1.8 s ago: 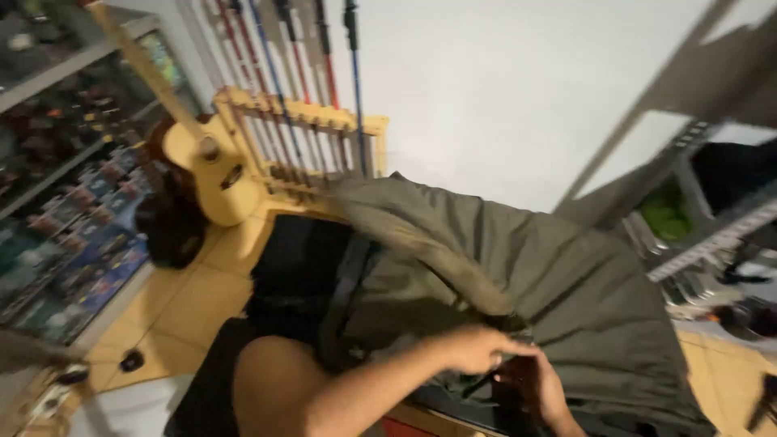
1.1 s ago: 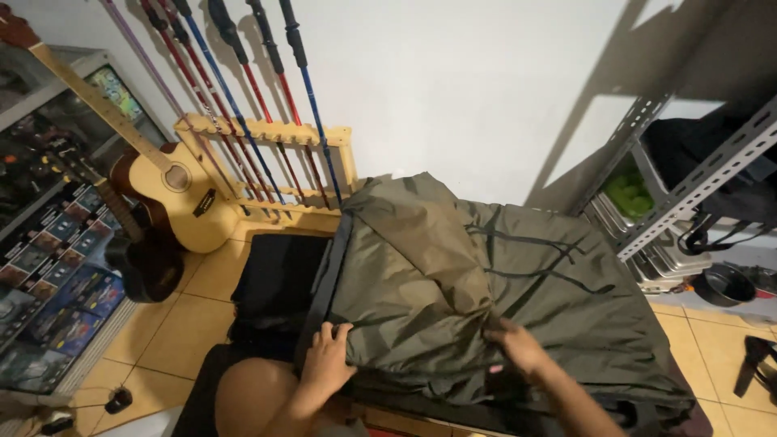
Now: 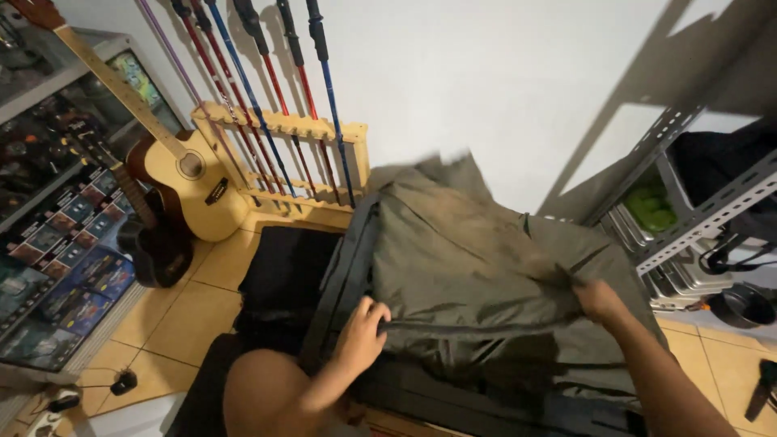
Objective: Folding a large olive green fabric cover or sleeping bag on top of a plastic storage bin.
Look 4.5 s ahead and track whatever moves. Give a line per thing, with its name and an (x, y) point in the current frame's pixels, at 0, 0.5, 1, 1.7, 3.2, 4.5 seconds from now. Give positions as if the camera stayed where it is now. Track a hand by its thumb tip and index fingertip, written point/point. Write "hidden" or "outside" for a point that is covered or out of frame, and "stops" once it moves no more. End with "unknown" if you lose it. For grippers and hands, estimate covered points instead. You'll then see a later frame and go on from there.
olive green sleeping bag: (492, 273) (514, 266) (510, 293) (466, 283) (483, 291) (494, 286)
left hand: (382, 335)/(385, 323) (369, 312)/(378, 298) (398, 342)/(385, 316) (289, 271)/(292, 272) (391, 350)/(373, 338) (341, 315)/(339, 299)
right hand: (570, 287)/(578, 304) (655, 307)/(655, 312) (592, 356)/(609, 376) (533, 315)/(540, 328) (560, 357)/(573, 371) (609, 373)/(622, 395)

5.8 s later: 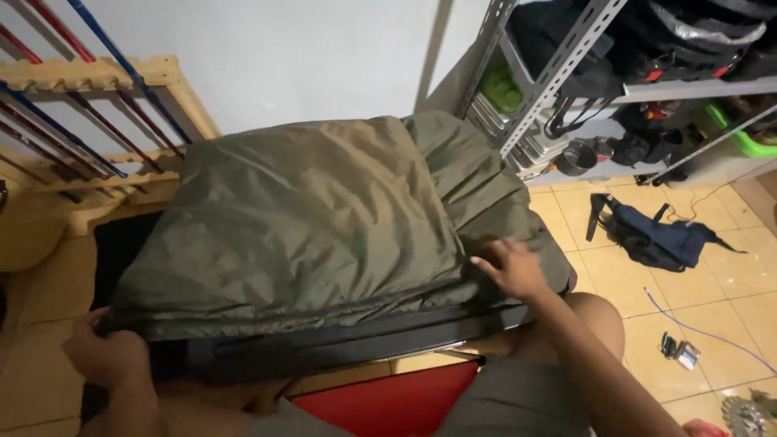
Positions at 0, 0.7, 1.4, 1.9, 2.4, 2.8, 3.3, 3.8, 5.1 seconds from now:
olive green sleeping bag: (340, 225) (349, 223) (366, 228) (374, 226) (381, 215) (368, 222) (369, 217) (350, 223) (358, 231)
left hand: (108, 339)/(103, 308) (269, 326)/(256, 280) (392, 288)/(403, 281) (234, 317)/(207, 281) (249, 324)/(216, 278) (196, 327)/(180, 315) (162, 304)/(153, 291) (99, 331)/(91, 311) (163, 347)/(158, 332)
right hand: (475, 262)/(489, 250) (508, 242)/(518, 213) (459, 260)/(469, 243) (449, 240)/(442, 219) (536, 255)/(543, 239) (535, 241)/(538, 242) (538, 265)/(547, 260) (526, 262)/(524, 266) (546, 234)/(547, 227)

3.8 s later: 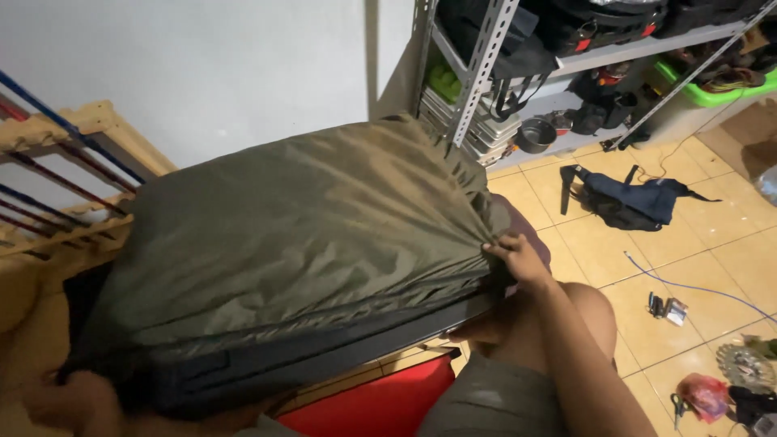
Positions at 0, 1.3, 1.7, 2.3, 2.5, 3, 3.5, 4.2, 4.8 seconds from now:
olive green sleeping bag: (303, 237) (311, 244) (307, 245) (318, 245) (317, 248) (328, 239) (323, 237) (315, 237) (309, 228)
left hand: (67, 384)/(57, 365) (135, 389)/(129, 375) (121, 388)/(102, 377) (120, 396)/(109, 376) (116, 399)/(129, 379) (181, 402)/(187, 362) (180, 382)/(200, 367) (147, 372)/(167, 354) (87, 403)/(100, 366)
right hand: (484, 247)/(484, 251) (494, 217)/(496, 210) (479, 241)/(493, 234) (498, 228)/(513, 244) (500, 237)/(508, 235) (492, 268)/(490, 255) (502, 294)/(484, 269) (504, 271)/(484, 243) (511, 250)/(507, 224)

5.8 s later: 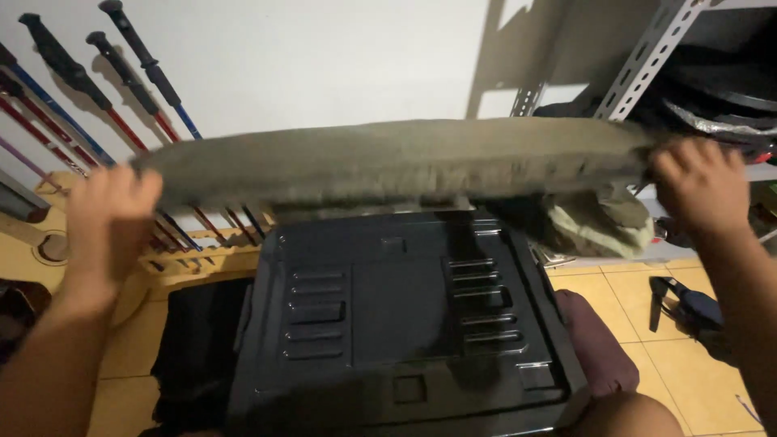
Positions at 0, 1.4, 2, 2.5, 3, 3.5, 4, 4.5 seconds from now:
olive green sleeping bag: (407, 168) (394, 302) (373, 310) (385, 314) (383, 305) (395, 303) (389, 303) (405, 303)
left hand: (160, 183)/(141, 197) (305, 402)/(343, 362) (152, 429)/(195, 383) (315, 376)/(328, 351) (535, 346)/(538, 321) (546, 301)/(542, 281) (514, 281)/(513, 267) (523, 262)/(518, 249)
right hand: (666, 174)/(662, 161) (508, 338)/(512, 309) (557, 364)/(579, 372) (567, 327)/(580, 359) (584, 317)/(594, 303) (648, 282)/(642, 296) (593, 301)/(593, 307) (527, 314)/(522, 298)

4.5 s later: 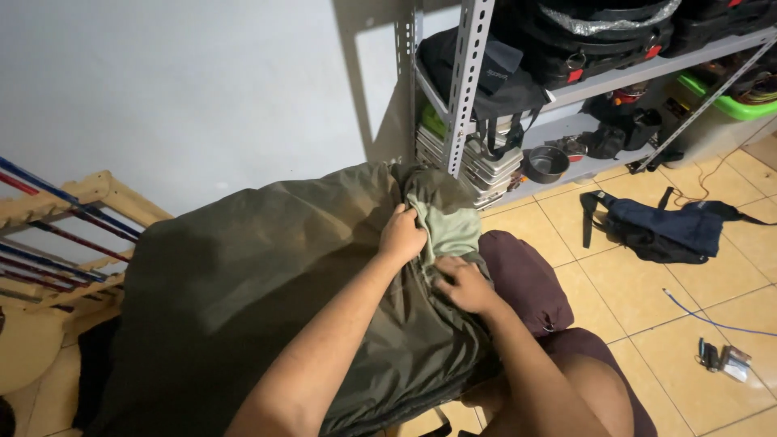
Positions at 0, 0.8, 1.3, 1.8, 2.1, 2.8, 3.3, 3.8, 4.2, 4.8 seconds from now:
olive green sleeping bag: (303, 303) (305, 300) (299, 286) (304, 290) (304, 291) (299, 293) (296, 294) (297, 283) stops
left hand: (421, 229)/(417, 213) (432, 219)/(429, 202) (438, 200)/(423, 198) (403, 196)/(402, 189) (431, 217)/(432, 207) (419, 253)/(429, 245) (419, 230)/(426, 231) (402, 196)/(399, 193) (441, 148)/(437, 148) (409, 217)/(409, 214)
right hand: (438, 281)/(432, 264) (408, 244)/(411, 262) (438, 301)/(439, 300) (464, 305)/(468, 314) (469, 284)/(480, 274) (436, 298)/(426, 292) (422, 286)/(429, 283) (427, 288)/(429, 285) stops

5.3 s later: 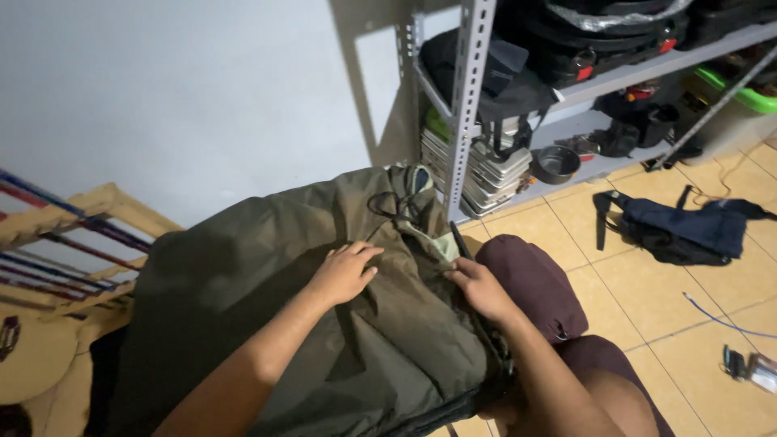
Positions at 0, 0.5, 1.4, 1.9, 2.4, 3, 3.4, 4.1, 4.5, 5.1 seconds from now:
olive green sleeping bag: (310, 303) (297, 316) (307, 302) (309, 308) (307, 323) (304, 333) (313, 325) (287, 336) (280, 339) (290, 338)
left hand: (374, 269)/(380, 253) (398, 261)/(415, 258) (394, 161)/(399, 158) (436, 280)/(443, 250) outside/(228, 427) outside outside outside outside outside
right hand: (449, 275)/(446, 275) (457, 301)/(455, 279) (463, 323)/(471, 323) (481, 324)/(489, 304) (490, 307)/(508, 308) (494, 358)/(491, 338) (521, 312)/(542, 325) (487, 343)/(508, 333) (489, 374)/(511, 367) (520, 372)/(519, 368)

